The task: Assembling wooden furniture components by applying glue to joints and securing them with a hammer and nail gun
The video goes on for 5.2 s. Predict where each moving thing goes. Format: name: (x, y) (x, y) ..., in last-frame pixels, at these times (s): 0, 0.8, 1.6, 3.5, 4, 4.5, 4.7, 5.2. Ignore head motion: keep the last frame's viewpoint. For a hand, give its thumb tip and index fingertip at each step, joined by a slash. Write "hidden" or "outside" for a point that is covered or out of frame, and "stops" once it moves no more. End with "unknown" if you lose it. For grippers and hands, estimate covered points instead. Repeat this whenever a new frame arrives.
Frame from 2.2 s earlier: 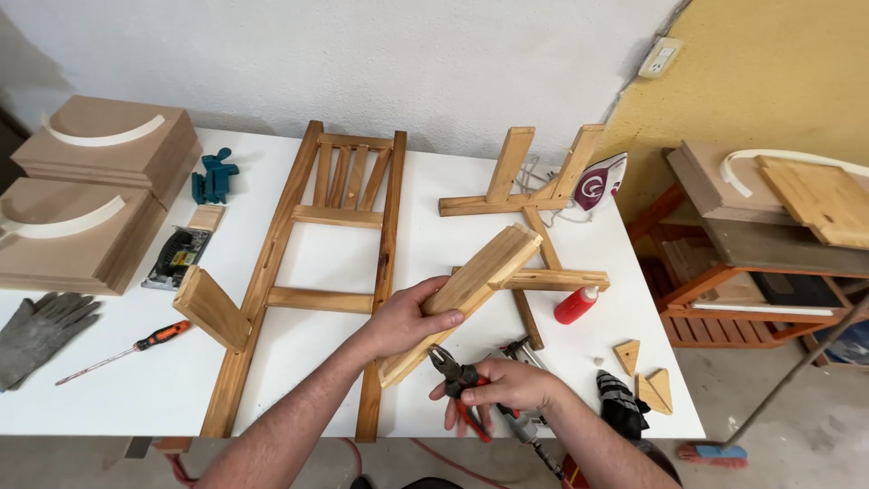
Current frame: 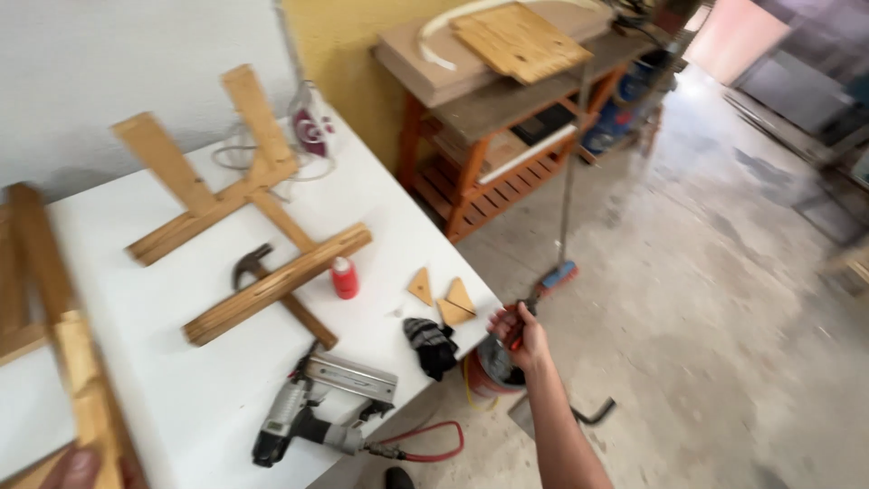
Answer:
red and black pliers: (519, 323) (212, 441) (236, 434) stops
right hand: (520, 306)/(506, 311) (202, 458)/(223, 433) outside unknown

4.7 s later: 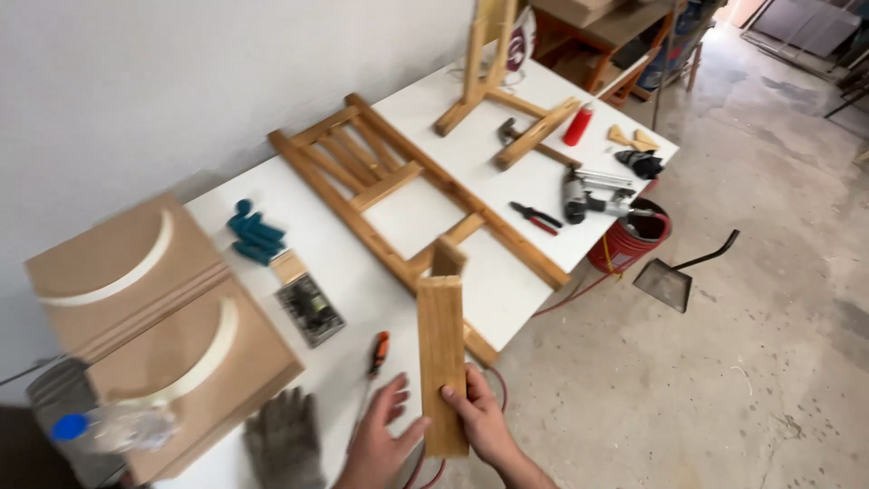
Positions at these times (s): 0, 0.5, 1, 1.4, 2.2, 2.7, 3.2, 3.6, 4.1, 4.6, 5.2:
flat wooden chair rail: (443, 365) (602, 330) (564, 203) (549, 148) (601, 84) (608, 75) (597, 81) (586, 80) (583, 91) (585, 96) (593, 101)
red and black pliers: (536, 217) (536, 217) (536, 217) (572, 197) (665, 144) (659, 129) (654, 129) (637, 130) (633, 132) (648, 128) (651, 134)
left hand: (420, 417)/(403, 376) (611, 340)/(595, 332) (583, 190)/(550, 198) (568, 136)/(537, 146) (600, 70)/(592, 73) (601, 60)/(607, 62) (591, 68)/(594, 70) (594, 74)/(584, 72) (590, 85)/(581, 83) (586, 89)/(581, 88) (585, 90)/(587, 92)
right hand: (447, 389)/(446, 377) (634, 338)/(611, 335) (592, 255)/(587, 255) (542, 231)/(542, 223) (678, 137)/(665, 151) (675, 124)/(657, 136) (674, 125)/(651, 143) (649, 126)/(642, 137) (643, 128)/(633, 137) (661, 117)/(653, 145) (668, 123)/(663, 152)

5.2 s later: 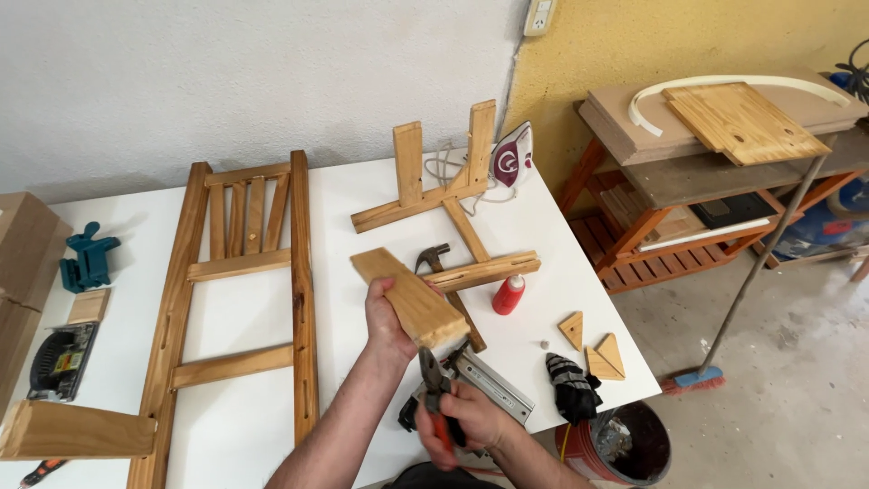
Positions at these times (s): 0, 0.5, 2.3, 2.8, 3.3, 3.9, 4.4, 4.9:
flat wooden chair rail: (409, 296) (383, 297) hidden (410, 286) (438, 301) (419, 311) stops
red and black pliers: (437, 393) (444, 382) (705, 423) (594, 401) (529, 397) (517, 377) (509, 359) (509, 372)
left hand: (394, 278)/(415, 278) (373, 287)/(389, 279) unknown
right hand: (442, 398)/(427, 435) (434, 390)/(417, 401) (716, 413)/(687, 402) (602, 403)/(574, 401) (529, 407)/(498, 401) (504, 380)/(498, 405) (495, 356)/(491, 380) (503, 373)/(473, 376)

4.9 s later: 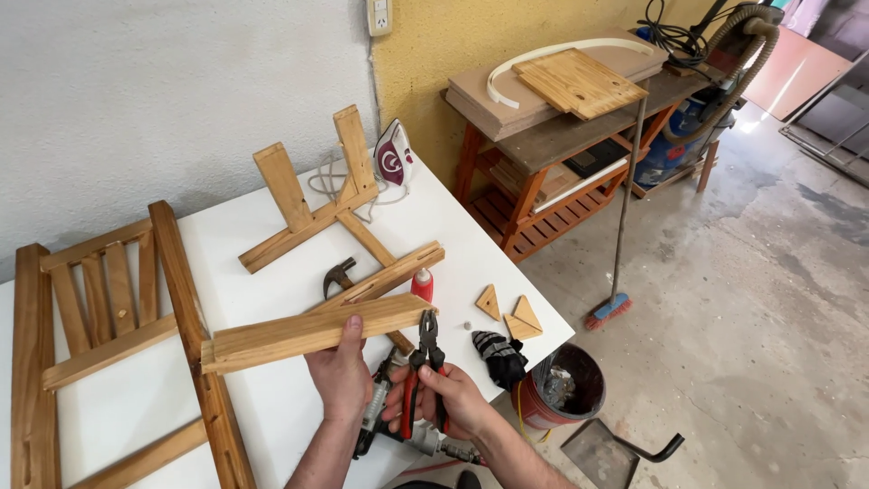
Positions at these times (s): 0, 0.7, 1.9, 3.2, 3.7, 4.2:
flat wooden chair rail: (318, 333) (316, 327) (347, 320) (316, 339) (320, 334) (350, 360)
red and black pliers: (426, 365) (437, 374) (441, 361) (606, 363) (601, 360) (458, 373)
left hand: (354, 317)/(332, 304) (352, 320)/(335, 305) (370, 305)/(348, 299) (346, 343)/(312, 317) (347, 352)/(351, 334) (351, 356)/(371, 348)
right hand: (419, 368)/(394, 381) (424, 380)/(427, 409) (433, 368)/(407, 364) (608, 346)/(593, 350) (598, 347)/(584, 349) (457, 383)/(447, 387)

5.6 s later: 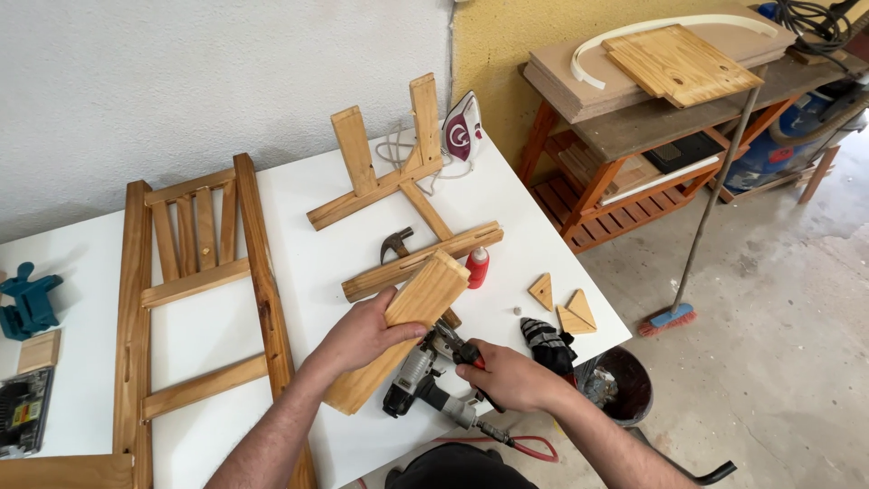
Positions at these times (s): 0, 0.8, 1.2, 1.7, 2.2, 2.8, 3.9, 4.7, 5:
flat wooden chair rail: (398, 331) (408, 343) (434, 323) (442, 326) (453, 341) (453, 345) (434, 343) (440, 335) (465, 345)
red and black pliers: (468, 357) (634, 357) (657, 382) (654, 384) (581, 370) (514, 370) (539, 373) (662, 379) (571, 381)
left hand: (426, 327)/(405, 313) (426, 317)/(431, 313) (448, 304)/(444, 304) (459, 304)/(459, 305) (474, 315)/(475, 315) (472, 318)/(475, 311) (458, 319)/(466, 320) (457, 314)/(460, 316) (499, 320)/(496, 327)
right hand: (457, 365)/(465, 366) (620, 350)/(622, 363) (652, 371)/(646, 379) (652, 377)/(646, 389) (581, 372)/(569, 372) (526, 383)/(492, 379) (542, 384)/(530, 393) (656, 373)/(640, 373) (570, 392)/(558, 390)

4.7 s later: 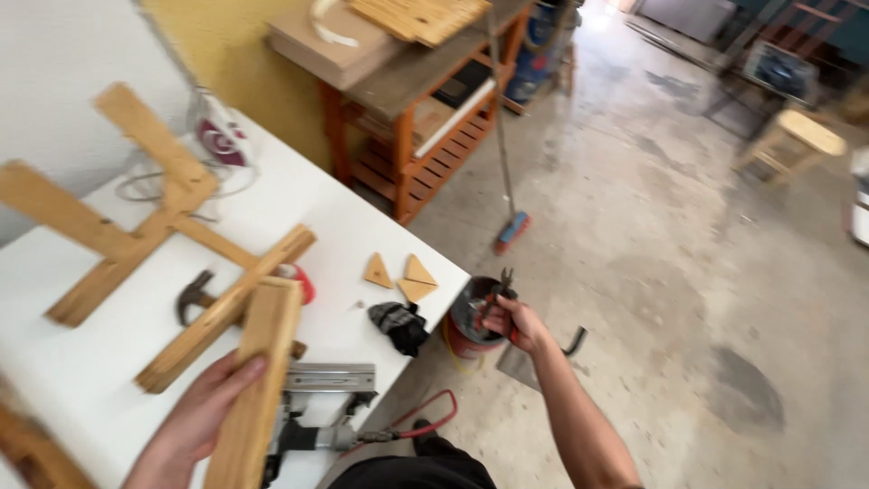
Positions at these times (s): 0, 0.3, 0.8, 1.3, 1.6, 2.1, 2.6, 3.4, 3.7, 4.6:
flat wooden chair rail: (254, 391) (278, 392) (274, 411) (294, 407) (287, 416) (320, 351) (299, 350) (350, 344) (271, 334) (304, 325)
red and black pliers: (500, 299) (406, 361) (367, 369) (383, 426) (376, 440) (331, 429) (324, 427) (332, 441) (454, 312) (507, 289)
left hand: (261, 360)/(274, 355) (298, 351)/(312, 349) (297, 363)/(313, 356) (321, 398)/(318, 391) (298, 411)/(326, 396) (319, 392)/(311, 355) (280, 393)/(262, 343) (352, 379)/(348, 360) (269, 377)/(255, 345) (300, 365)/(288, 339)
right hand: (494, 297)/(482, 303) (407, 373)/(399, 375) (364, 386)/(363, 393) (391, 422)/(410, 467) (387, 426)/(411, 475) (347, 428)/(335, 471) (324, 431)/(306, 475) (341, 421)/(364, 475) (450, 300)/(440, 316) (503, 273)/(489, 283)

